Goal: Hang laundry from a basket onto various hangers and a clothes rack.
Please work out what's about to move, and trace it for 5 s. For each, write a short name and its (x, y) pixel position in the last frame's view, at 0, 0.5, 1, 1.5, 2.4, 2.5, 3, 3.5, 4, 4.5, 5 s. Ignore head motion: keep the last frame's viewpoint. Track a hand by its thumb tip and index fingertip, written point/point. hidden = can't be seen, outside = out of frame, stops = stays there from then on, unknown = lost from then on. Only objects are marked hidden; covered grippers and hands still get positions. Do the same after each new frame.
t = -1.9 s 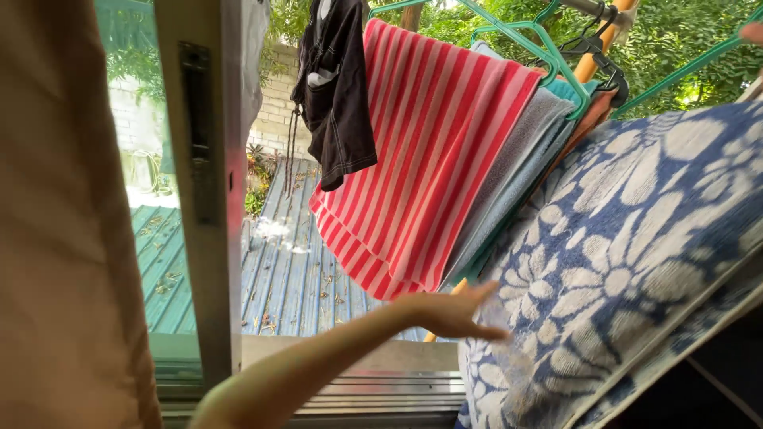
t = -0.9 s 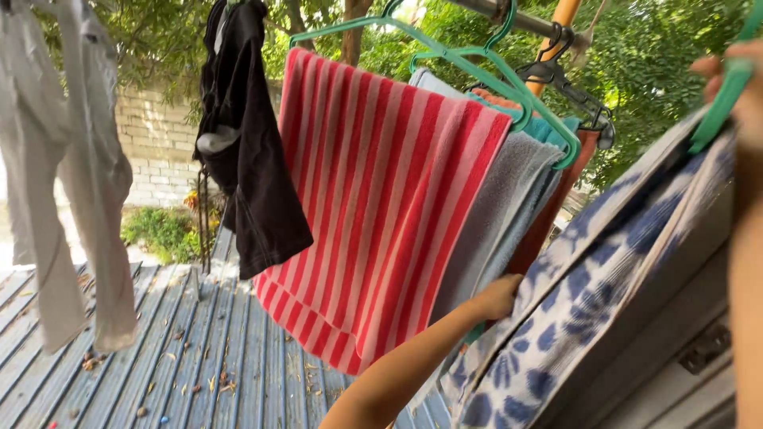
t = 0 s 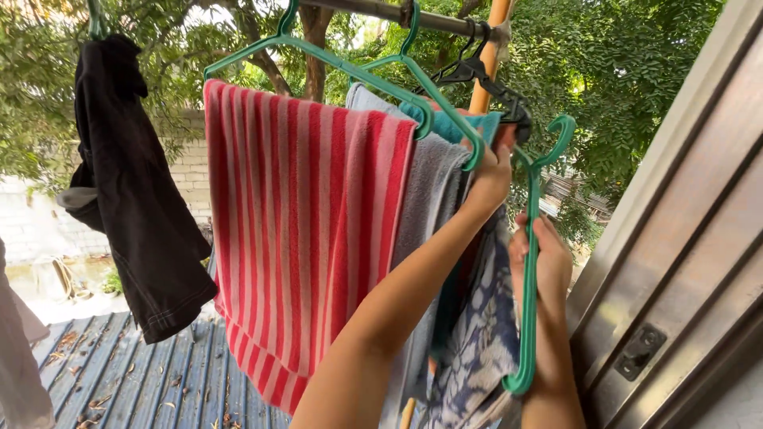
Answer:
blue floral towel on green hanger: (479, 328) (504, 327) (489, 300) (451, 305) (440, 203) (443, 206) (443, 216) (447, 231) stops
red striped towel on green hanger: (304, 232) (304, 232) (304, 232) (304, 232) (304, 232) (304, 232) (304, 232) (304, 232) (281, 215) (311, 250) (365, 235)
gray-blue towel on green hanger: (427, 209) (427, 209) (393, 121) (351, 159) (372, 177) (370, 177) (369, 199) (369, 235) (388, 222) (388, 222) (415, 237)
orange towel on black hanger: (501, 149) (499, 130) (475, 174) (403, 244) (357, 216) (352, 216) (346, 249) (366, 125) (380, 125) (414, 121) (417, 149)
teal towel on black hanger: (459, 129) (449, 126) hidden hidden hidden hidden (388, 124) (399, 125) (412, 130) (414, 125) (419, 124)
left hand: (506, 146)/(482, 130) (501, 126)/(499, 99) (453, 94)/(446, 104) (413, 78)/(406, 87) (427, 106)/(420, 107) (424, 104)/(419, 108) (424, 155)/(441, 121) (413, 204)/(407, 163) (235, 71)/(215, 63) (368, 109)/(368, 109) (449, 113)/(399, 101)
right hand: (536, 223)/(527, 210) (549, 248)/(537, 235) (542, 249)/(530, 235) (504, 226)/(492, 213) (485, 81)/(475, 91) (489, 92)/(481, 98) (475, 117)/(481, 99) (417, 88)/(423, 90) (420, 95)/(444, 97) (424, 96)/(421, 102) (419, 114)/(431, 101)

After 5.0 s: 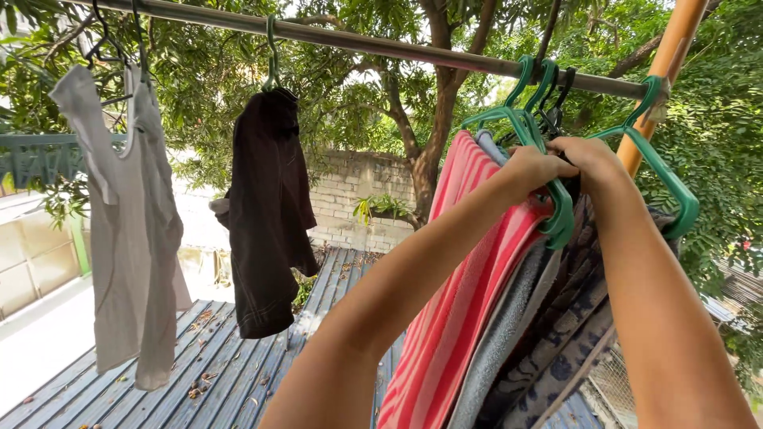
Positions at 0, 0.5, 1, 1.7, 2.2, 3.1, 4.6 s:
red striped towel on green hanger: (453, 292) (444, 280) (446, 286) (403, 317) (405, 214) (376, 310) (436, 289)
gray-blue towel on green hanger: (513, 310) (492, 306) (476, 336) (482, 317) (465, 305) (434, 312) (497, 332)
orange towel on black hanger: (541, 207) (546, 246) (538, 297) (539, 373) (525, 350) (518, 315) hidden
teal towel on black hanger: (538, 178) (546, 177) (552, 214) (499, 408) (488, 347) (483, 293) (504, 165)
left hand: (579, 168)/(517, 150) (535, 166)/(524, 174) (523, 149)/(534, 156) (450, 113)/(442, 93) (534, 136)/(528, 146) (484, 141)/(481, 150) (534, 137)/(518, 131)
right hand: (540, 167)/(558, 154) (556, 139)/(561, 143) (571, 169)/(570, 171) (557, 217)/(555, 225) (561, 219)/(559, 219) (526, 172)/(533, 181) (520, 131)/(519, 125)

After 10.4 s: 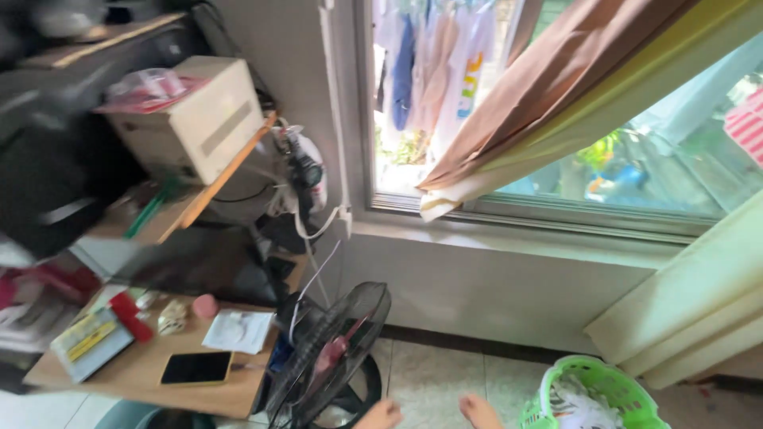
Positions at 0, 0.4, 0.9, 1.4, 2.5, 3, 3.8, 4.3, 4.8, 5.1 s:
sliding window panel: (596, 143) (596, 143) (589, 5) (552, 43) outside hidden hidden hidden hidden hidden
tan and cream curtain: (560, 89) (560, 89) (600, 31) (653, 49) outside (756, 161) (684, 124) stops
white sleeveless top: (584, 405) (584, 405) (584, 405) (584, 405) (584, 405) (584, 405) (584, 405) (592, 397) (648, 380) (724, 355)
right hand: (454, 402)/(452, 394) (469, 270)/(470, 258) (498, 99)/(537, 77) (534, 93)/(544, 92) (675, 146)/(705, 129) (558, 370)/(570, 385) (592, 382)/(593, 386) (602, 394)/(597, 395) (685, 379)/(684, 377) outside/(762, 326)

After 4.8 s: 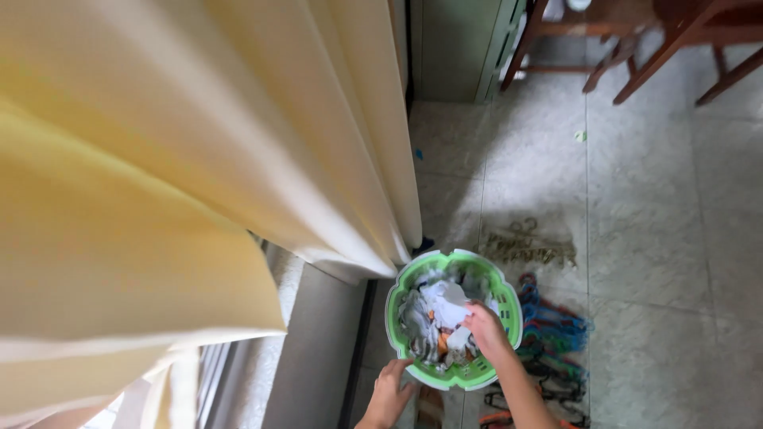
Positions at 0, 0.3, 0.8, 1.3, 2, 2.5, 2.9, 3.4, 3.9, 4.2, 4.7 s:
white sleeveless top: (447, 306) (478, 332) (482, 402) (449, 423) (528, 416) outside outside outside outside outside outside
left hand: (413, 380)/(414, 358) (489, 349)/(463, 296) (462, 359)/(487, 299) (491, 403)/(505, 345) (302, 307)/(290, 305) outside outside outside/(404, 425) (281, 396)/(313, 406) outside (292, 321)/(299, 313)
right hand: (467, 305)/(465, 305) (495, 337)/(479, 318) (559, 419)/(549, 410) (511, 384)/(485, 373) outside (655, 428)/(661, 391) outside unknown

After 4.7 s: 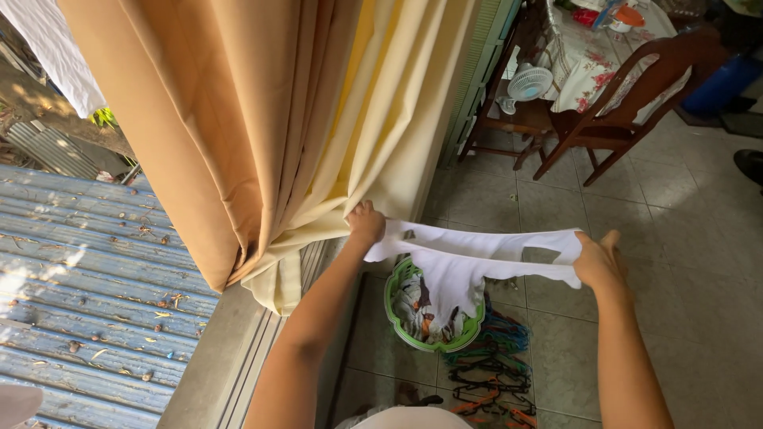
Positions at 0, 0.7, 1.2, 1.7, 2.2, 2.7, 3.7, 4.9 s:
white sleeveless top: (465, 262) (482, 226) (507, 202) (541, 199) (535, 214) (513, 233) (533, 200) (505, 278)
left hand: (378, 221)/(378, 221) (433, 141)/(438, 134) (426, 98)/(429, 114) (469, 28)/(467, 36) (604, 125)/(619, 67) (658, 122)/(638, 90) (472, 112)/(472, 79) (472, 274)/(484, 246)
right hand: (586, 260)/(579, 234) (621, 183)/(619, 172) (704, 170)/(666, 156) outside/(754, 102) (684, 121)/(634, 101) (656, 134)/(630, 104) (739, 158)/(732, 101) (566, 311)/(563, 300)

